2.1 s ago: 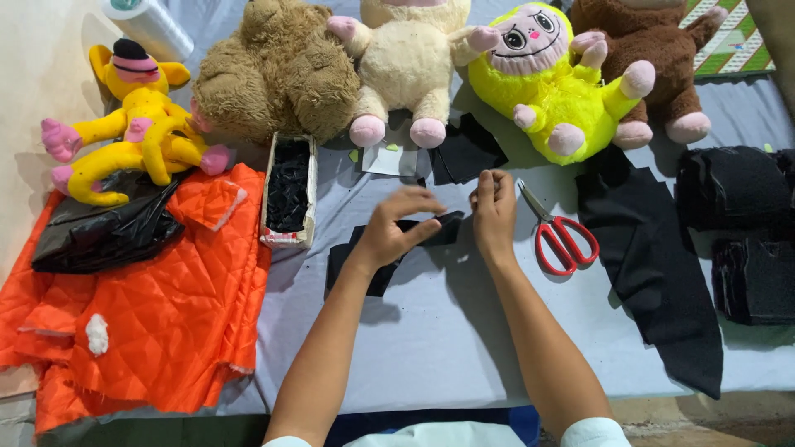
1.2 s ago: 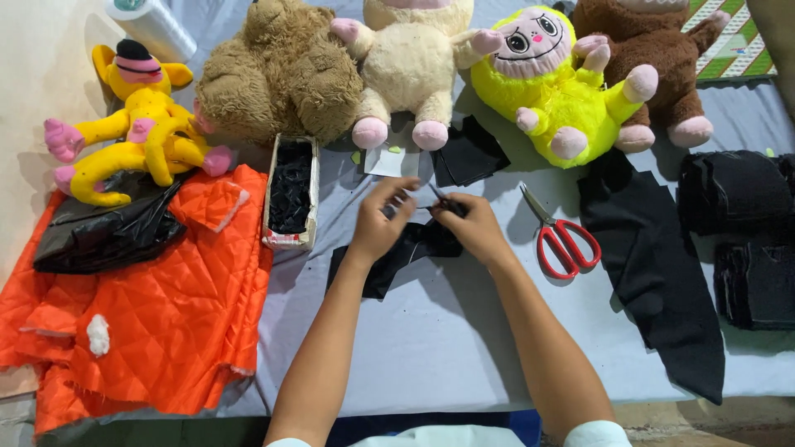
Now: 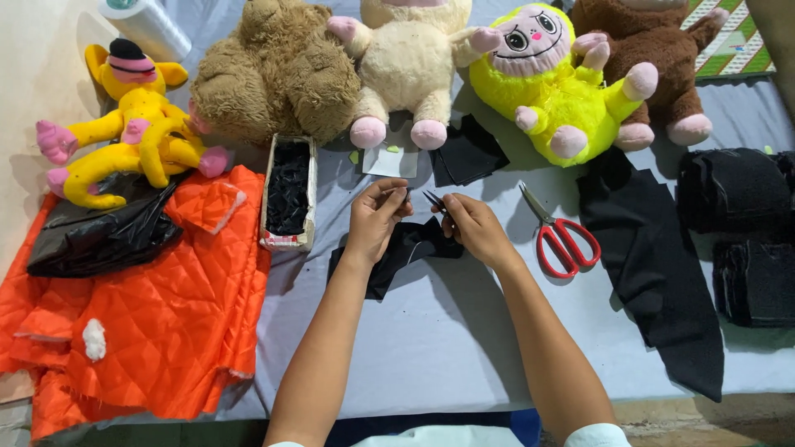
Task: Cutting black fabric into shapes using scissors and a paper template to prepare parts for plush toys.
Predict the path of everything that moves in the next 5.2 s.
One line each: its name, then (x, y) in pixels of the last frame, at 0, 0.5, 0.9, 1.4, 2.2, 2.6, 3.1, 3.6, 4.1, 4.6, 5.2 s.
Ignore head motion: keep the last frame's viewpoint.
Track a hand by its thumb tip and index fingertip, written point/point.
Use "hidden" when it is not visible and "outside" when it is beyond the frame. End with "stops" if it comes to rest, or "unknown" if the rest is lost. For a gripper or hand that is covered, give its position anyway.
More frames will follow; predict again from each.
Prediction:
tiny black fabric scrap: (406, 190) (409, 178) (417, 182) (429, 191) (407, 178) (413, 181) (421, 194) (418, 202) (412, 194) hidden hidden
left hand: (405, 190)/(405, 184) (402, 193)/(405, 179) (410, 198)/(413, 181) (423, 209)/(428, 190) (404, 191)/(402, 178) (409, 193)/(408, 182) (419, 208)/(413, 181) (423, 213)/(422, 185) (420, 209)/(417, 183) (401, 195)/(396, 180) (278, 214)/(289, 208)
right hand: (449, 196)/(432, 212) (453, 204)/(446, 203) (450, 206)/(445, 206) (443, 205)/(449, 205) (450, 198)/(448, 203) (448, 201)/(446, 202) (444, 204)/(439, 205) (441, 207)/(439, 207) (445, 203)/(446, 204) (458, 196)/(454, 198) (456, 192)/(453, 193)

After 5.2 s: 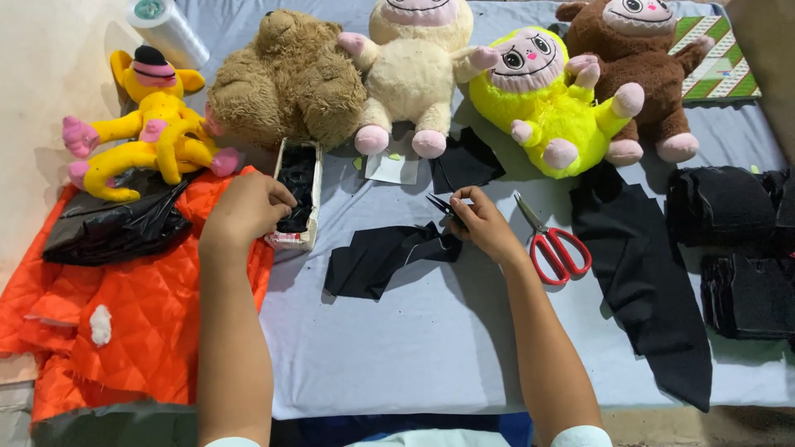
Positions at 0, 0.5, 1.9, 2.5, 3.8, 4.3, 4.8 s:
black fabric piece with white stitching: (390, 255) (390, 255) (425, 232) (442, 203) (429, 202) stops
small black thread snips: (446, 209) (447, 208) (463, 201) (495, 184) (475, 196) (485, 192) (481, 196)
left hand: (283, 212)/(294, 208) (289, 192)/(310, 186) (430, 220)/(418, 201) (461, 241)/(468, 243) (414, 197)/(414, 177) (422, 206)/(428, 181) (419, 203)/(426, 187)
right hand: (454, 199)/(452, 201) (454, 198)/(451, 199) (447, 219)/(457, 220) (478, 195)/(492, 210) (451, 198)/(468, 209) (476, 189)/(470, 197) (463, 196)/(463, 198)

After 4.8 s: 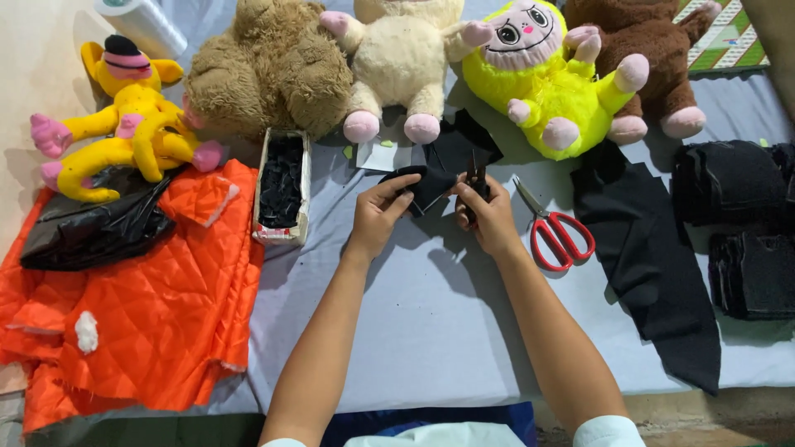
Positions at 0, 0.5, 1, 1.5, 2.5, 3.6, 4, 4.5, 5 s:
black fabric piece with white stitching: (422, 190) (426, 216) (425, 231) (420, 235) (396, 234) (419, 236) (408, 229) (396, 224) (398, 216)
small black thread snips: (477, 181) (472, 203) (468, 199) (461, 199) (460, 208) (463, 195) (466, 195) (444, 213) (436, 213)
left hand: (412, 191)/(419, 174) (408, 199)/(409, 173) (417, 212)/(394, 212) (407, 199)/(408, 162) (372, 180)/(390, 202) (434, 218)/(429, 204) (416, 202)/(425, 193) (412, 196)/(396, 170) (417, 200)/(398, 166)
right hand: (458, 181)/(458, 184) (458, 216)/(464, 217) (451, 213)/(455, 214) (441, 210)/(446, 213) (453, 229)/(456, 226) (443, 203)/(449, 207) (440, 200)/(447, 204) (451, 189)/(435, 222) (440, 199)/(432, 228)

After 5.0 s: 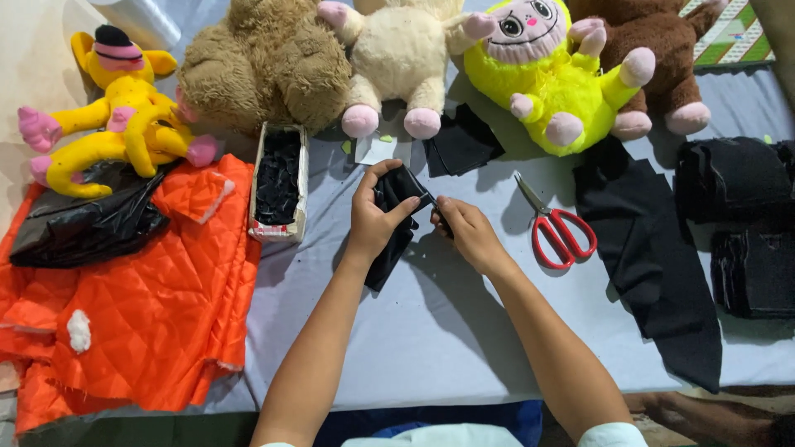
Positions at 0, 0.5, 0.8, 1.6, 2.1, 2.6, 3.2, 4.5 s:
left hand: (417, 197)/(397, 162) (415, 195)/(391, 154) (416, 195)/(391, 151) (415, 194)/(383, 150) (415, 194)/(381, 149) (420, 198)/(389, 148) (422, 201)/(390, 148) (416, 193)/(376, 145)

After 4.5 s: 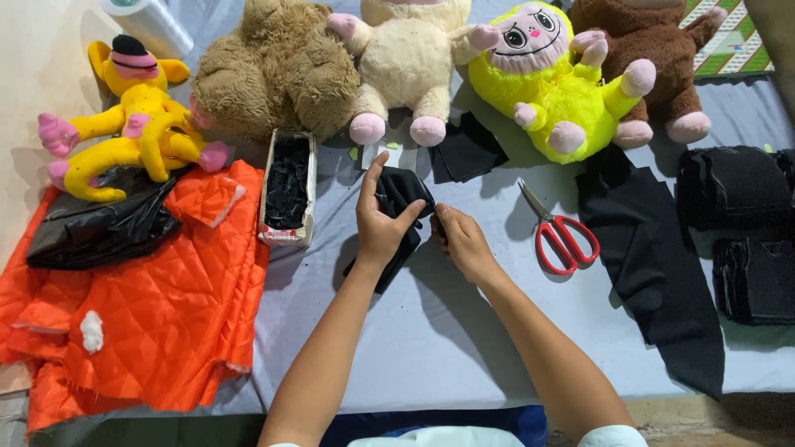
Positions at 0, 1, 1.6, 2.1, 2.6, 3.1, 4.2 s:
left hand: (422, 199)/(383, 152) (427, 203)/(384, 150) (427, 205)/(385, 149) (433, 209)/(391, 150) (435, 210)/(393, 150) (433, 209)/(391, 150) (443, 217)/(401, 151)

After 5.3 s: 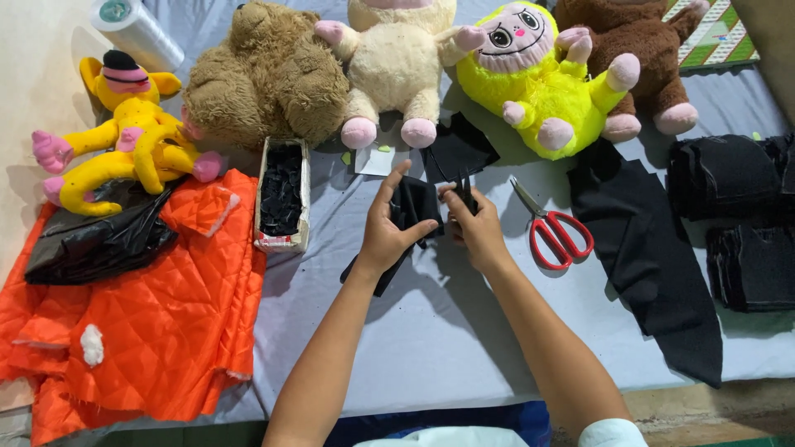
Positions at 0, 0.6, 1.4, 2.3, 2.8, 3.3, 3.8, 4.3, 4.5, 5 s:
small black thread snips: (466, 195) (463, 197) (444, 213) (444, 211) (443, 214) (443, 213) (442, 214) (442, 214) stops
left hand: (439, 224)/(406, 161) (415, 199)/(430, 187) (433, 211)/(419, 171) stops
right hand: (446, 190)/(442, 201) (439, 202)/(439, 203) (447, 198)/(438, 221) stops

